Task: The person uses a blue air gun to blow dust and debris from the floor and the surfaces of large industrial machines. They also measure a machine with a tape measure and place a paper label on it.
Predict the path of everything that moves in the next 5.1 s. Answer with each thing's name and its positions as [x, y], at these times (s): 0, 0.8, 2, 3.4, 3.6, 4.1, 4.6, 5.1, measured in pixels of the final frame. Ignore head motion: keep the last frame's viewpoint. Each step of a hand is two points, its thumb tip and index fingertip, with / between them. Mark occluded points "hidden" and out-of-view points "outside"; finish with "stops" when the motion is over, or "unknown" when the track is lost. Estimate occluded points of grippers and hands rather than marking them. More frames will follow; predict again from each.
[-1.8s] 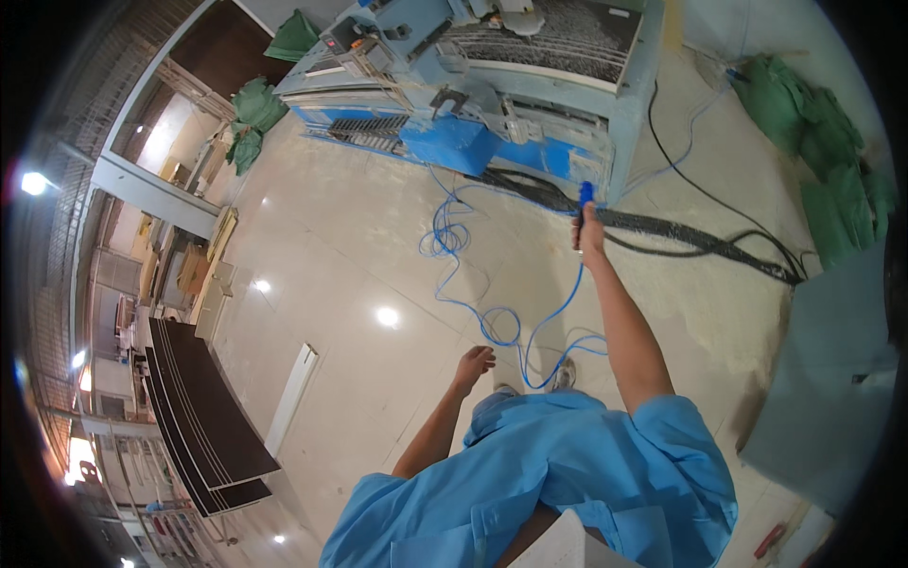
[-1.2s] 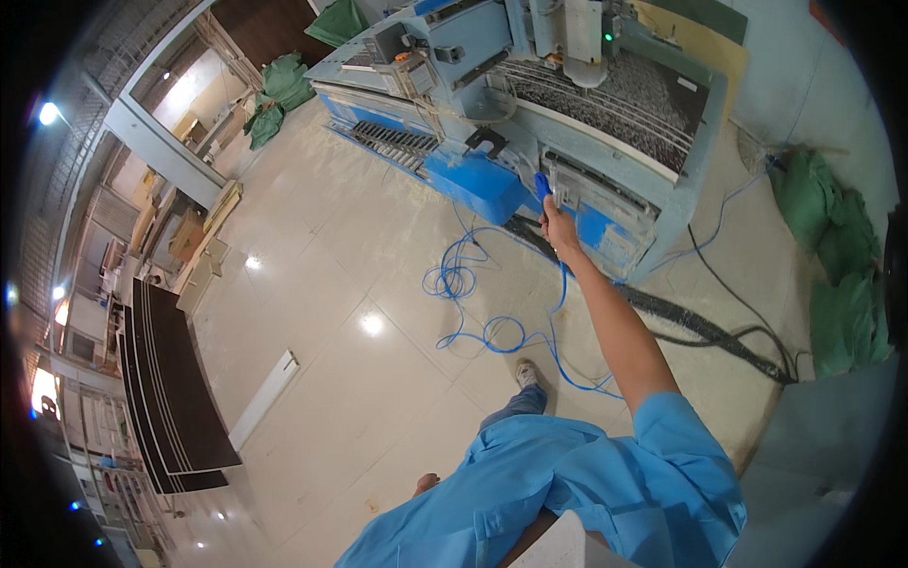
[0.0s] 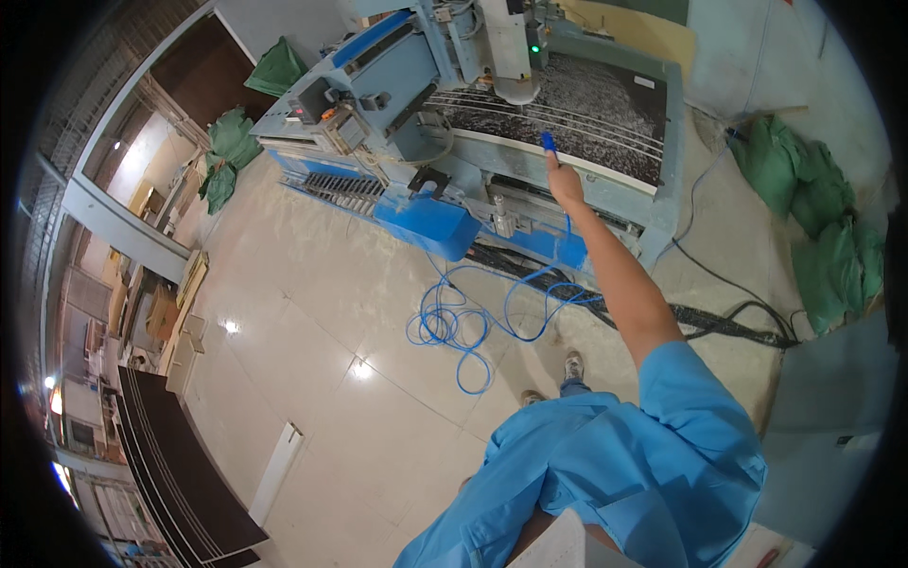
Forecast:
blue air gun: [548, 143] [515, 126] [657, 272] [688, 179] [675, 167] [698, 178] [711, 190] [700, 220]
blue air hose: [475, 318] [480, 294] [521, 313] [580, 271] [586, 279] [581, 278] stops
left hand: [476, 469]/[483, 471] [472, 487]/[476, 488] [480, 399]/[483, 404] [562, 320]/[558, 327] [537, 342]/[537, 348] [561, 345]/[562, 348] [550, 338]/[549, 343] [563, 351]/[563, 354]
right hand: [552, 149]/[553, 180] [515, 130]/[528, 142] [666, 274]/[650, 293] [692, 179]/[681, 186] [680, 168]/[670, 175] [701, 178]/[687, 179] [714, 189]/[700, 191] [706, 218]/[703, 237]

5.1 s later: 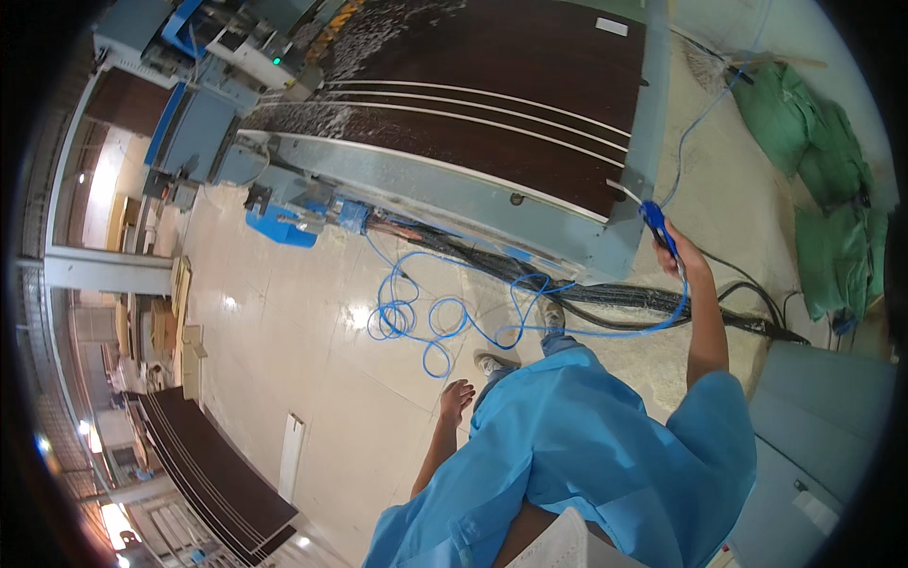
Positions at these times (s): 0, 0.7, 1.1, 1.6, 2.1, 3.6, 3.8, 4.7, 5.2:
blue air gun: [655, 222] [495, 240] [429, 208] [414, 153] [419, 122] [645, 255] [652, 206] [653, 80] [646, 186]
blue air hose: [448, 315] [400, 358] [375, 346] [352, 304] [356, 293] [474, 353] [525, 333] [589, 247] [626, 290]
left hand: [461, 382]/[466, 381] [409, 416]/[414, 414] [423, 446]/[429, 445] [375, 395]/[382, 392] [363, 364]/[371, 362] [516, 291]/[516, 283] [586, 219]/[585, 201] [614, 192]/[605, 168] unknown
right hand: [666, 218]/[657, 248] [505, 233]/[493, 259] [440, 199]/[427, 223] [428, 149]/[407, 167] [429, 115]/[412, 134] [660, 257]/[632, 251] [666, 208]/[643, 207] [659, 81]/[651, 87] [656, 187]/[650, 204]

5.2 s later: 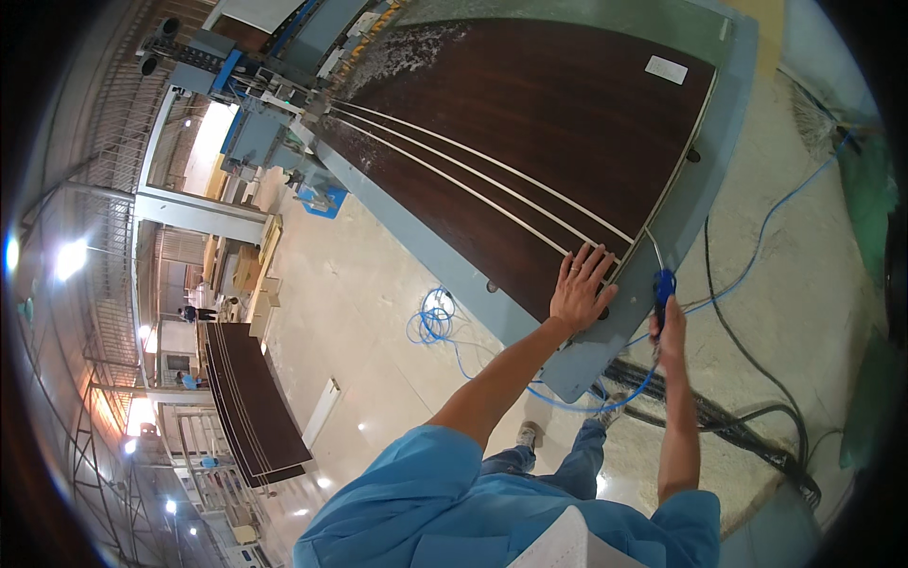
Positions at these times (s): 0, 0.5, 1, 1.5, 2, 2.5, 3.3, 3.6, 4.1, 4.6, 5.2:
blue air gun: [664, 290] [621, 385] [735, 130] [719, 229] [738, 152] [719, 162] [596, 390] [597, 359] [604, 364] [746, 144] [704, 212]
blue air hose: [582, 408] [570, 435] [635, 340] [623, 361] [623, 356] [624, 355] [520, 474] [533, 455] [538, 449] [627, 344] [617, 374]
right hand: [675, 295]/[661, 314] [636, 379]/[634, 402] [744, 132]/[729, 139] [726, 233]/[708, 242] [745, 151]/[728, 157] [724, 163]/[711, 178] [600, 396]/[589, 410] [603, 365]/[598, 382] [614, 367]/[611, 384] [753, 142]/[737, 153] [709, 212]/[702, 235]

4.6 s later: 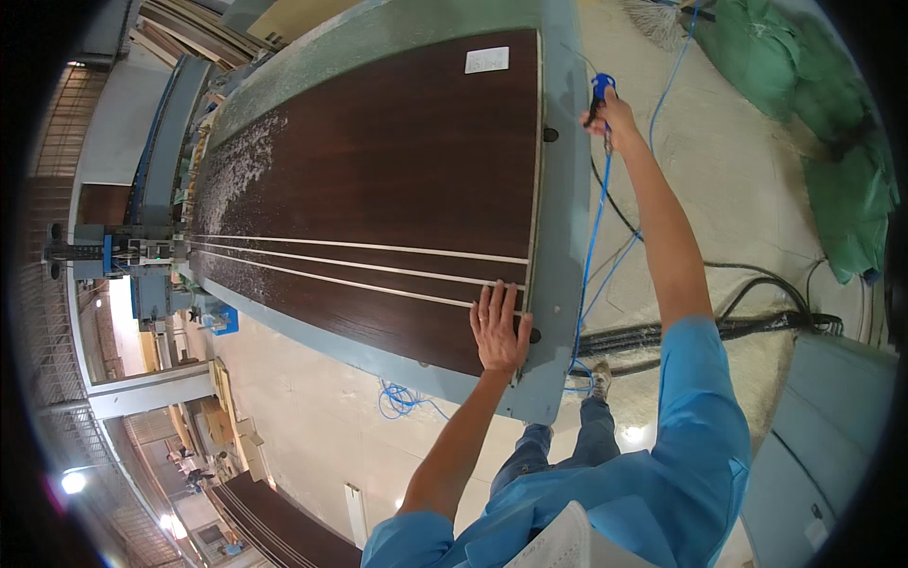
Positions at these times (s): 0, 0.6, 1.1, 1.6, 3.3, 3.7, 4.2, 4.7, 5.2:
blue air gun: [600, 92] [587, 186] [568, 430] [423, 308] [258, 300] [277, 262] [273, 184] [283, 117] [318, 116]
blue air hose: [576, 341] [581, 373] [469, 464] [398, 487] [248, 420] [253, 387] [241, 343] [249, 318] [251, 309]
left hand: [529, 314]/[512, 285] [534, 310]/[515, 281] [499, 422]/[508, 405] [401, 514]/[399, 513] [287, 458]/[298, 465] [287, 437]/[296, 444] [262, 389]/[269, 396] [259, 352]/[262, 355] [259, 344]/[261, 347]
right hand: [607, 87]/[595, 106] [592, 183]/[596, 208] [568, 427]/[567, 433] [417, 301]/[416, 320] [258, 298]/[259, 309] [277, 258]/[276, 269] [270, 188]/[278, 190] [287, 127]/[291, 115] [315, 117]/[324, 125]

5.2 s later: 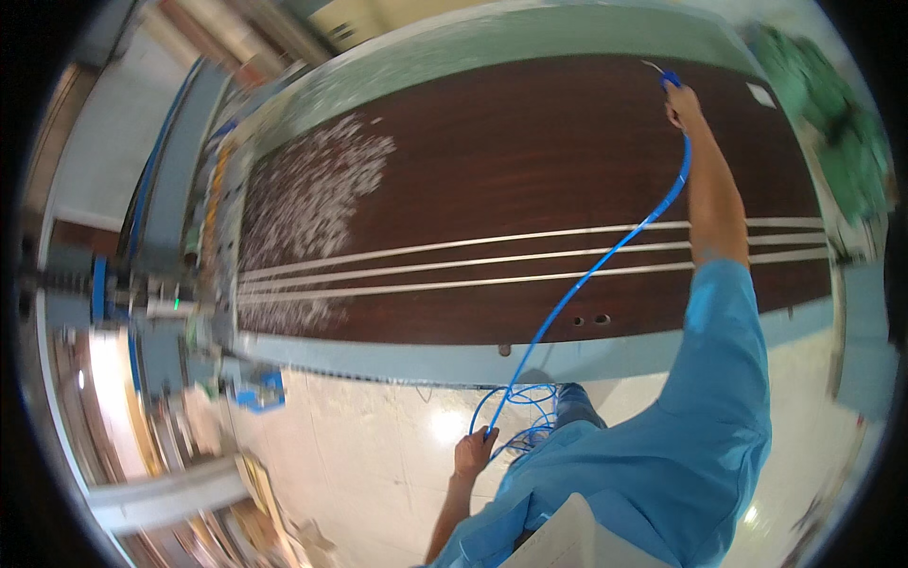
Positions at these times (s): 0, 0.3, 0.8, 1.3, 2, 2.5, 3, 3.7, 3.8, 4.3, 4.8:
blue air gun: [670, 82] [557, 114] [441, 245] [381, 327] [351, 387] [356, 473] [331, 456] [337, 386] [346, 390] [320, 274] [273, 276]
blue air hose: [519, 369] [456, 388] [468, 479] [351, 469] [337, 491] [345, 530] [270, 501] [267, 421] [264, 413] [252, 359] [237, 367]
left hand: [496, 431]/[490, 436] [473, 454]/[471, 459] [455, 496]/[461, 499] [397, 513]/[411, 516] [405, 535]/[417, 538] [380, 558]/[389, 559] [317, 539]/[326, 537] [287, 475]/[293, 474] [280, 461]/[285, 461] [265, 416]/[269, 416] [269, 424]/[273, 428]
right hand: [665, 81]/[669, 94] [558, 108]/[562, 126] [439, 241]/[453, 249] [377, 327]/[391, 331] [349, 386]/[362, 395] [354, 474]/[364, 477] [332, 452]/[333, 462] [338, 380]/[328, 381] [347, 381]/[334, 382] [323, 273]/[322, 283] [269, 278]/[278, 279]

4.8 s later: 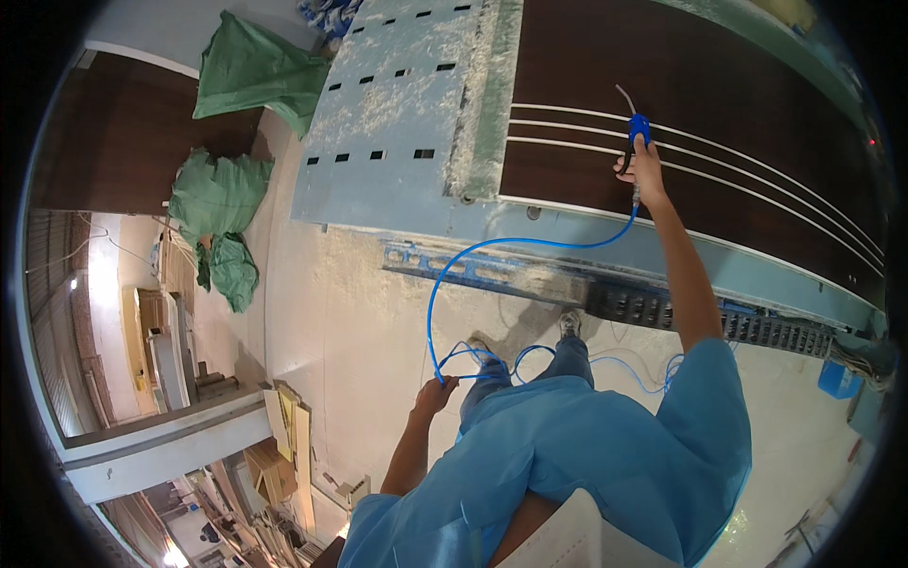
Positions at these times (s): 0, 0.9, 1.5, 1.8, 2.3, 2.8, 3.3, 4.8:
blue air gun: [637, 135] [505, 239] [507, 147] [507, 94] [508, 58] [493, 234] [479, 153] [468, 160]
blue air hose: [443, 273] [429, 350] [434, 317] [426, 278] [410, 257] [382, 286] [401, 280] [347, 244]
left hand: [457, 379]/[454, 385] [396, 368]/[399, 365] [387, 348]/[395, 343] [385, 318]/[389, 317] [382, 308]/[384, 312] [364, 329]/[368, 332] [371, 320]/[372, 324] [364, 337]/[369, 342]
right hand: [640, 135]/[634, 142] [511, 258]/[512, 232] [512, 164]/[515, 138] [512, 108]/[517, 88] [507, 70]/[521, 57] [484, 240]/[503, 236] [480, 169]/[491, 149] [466, 153]/[468, 167]

